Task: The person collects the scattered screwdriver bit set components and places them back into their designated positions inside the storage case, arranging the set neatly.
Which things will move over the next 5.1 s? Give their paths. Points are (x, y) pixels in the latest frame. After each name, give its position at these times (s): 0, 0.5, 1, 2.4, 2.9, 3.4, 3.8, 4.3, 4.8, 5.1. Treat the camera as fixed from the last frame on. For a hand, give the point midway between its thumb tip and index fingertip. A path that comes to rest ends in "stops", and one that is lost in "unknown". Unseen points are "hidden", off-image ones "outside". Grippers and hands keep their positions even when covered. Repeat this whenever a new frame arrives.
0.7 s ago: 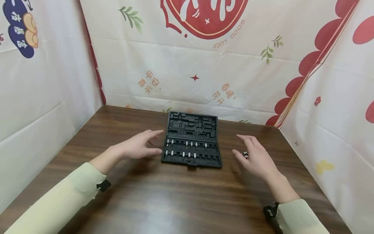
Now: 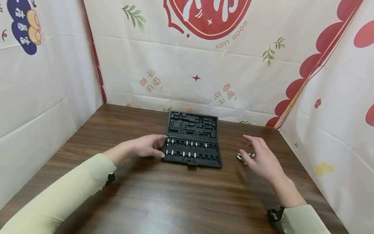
silver screwdriver bit socket: hidden hidden (256, 158) (256, 158) (256, 158) (255, 157) (256, 158) (256, 158) (263, 152) (258, 147)
right hand: (249, 144) (261, 143) (268, 147) (268, 156) (264, 158) (261, 159) (262, 159) (264, 158) (267, 151) (262, 146)

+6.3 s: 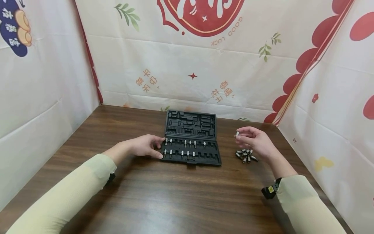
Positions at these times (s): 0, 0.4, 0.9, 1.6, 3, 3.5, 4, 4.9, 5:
silver screwdriver bit socket: (237, 134) (229, 132) (214, 130) (200, 132) (181, 134) (177, 139) stops
right hand: (242, 135) (234, 132) (219, 131) (207, 132) (187, 134) (182, 139) stops

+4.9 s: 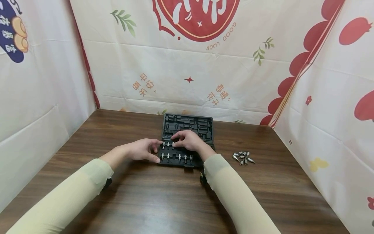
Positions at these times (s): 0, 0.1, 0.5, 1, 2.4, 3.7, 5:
right hand: (178, 142) (178, 142) (178, 140) (178, 141) (178, 141) (197, 139) (244, 148)

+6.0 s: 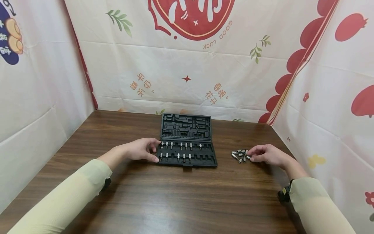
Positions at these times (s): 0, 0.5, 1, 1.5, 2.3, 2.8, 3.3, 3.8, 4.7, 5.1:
silver screwdriver bit socket: (248, 157) (250, 159) (251, 155) (243, 151) (227, 141) (216, 136) (205, 131) (196, 131) (184, 136) (180, 139)
right hand: (254, 158) (255, 159) (256, 156) (250, 154) (232, 142) (221, 137) (211, 131) (202, 131) (190, 136) (186, 139)

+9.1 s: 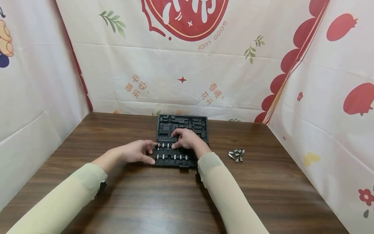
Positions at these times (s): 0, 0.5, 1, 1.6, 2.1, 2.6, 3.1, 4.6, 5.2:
right hand: (177, 142) (178, 142) (177, 142) (177, 141) (185, 135) (213, 130) (235, 135) (249, 160) (251, 163)

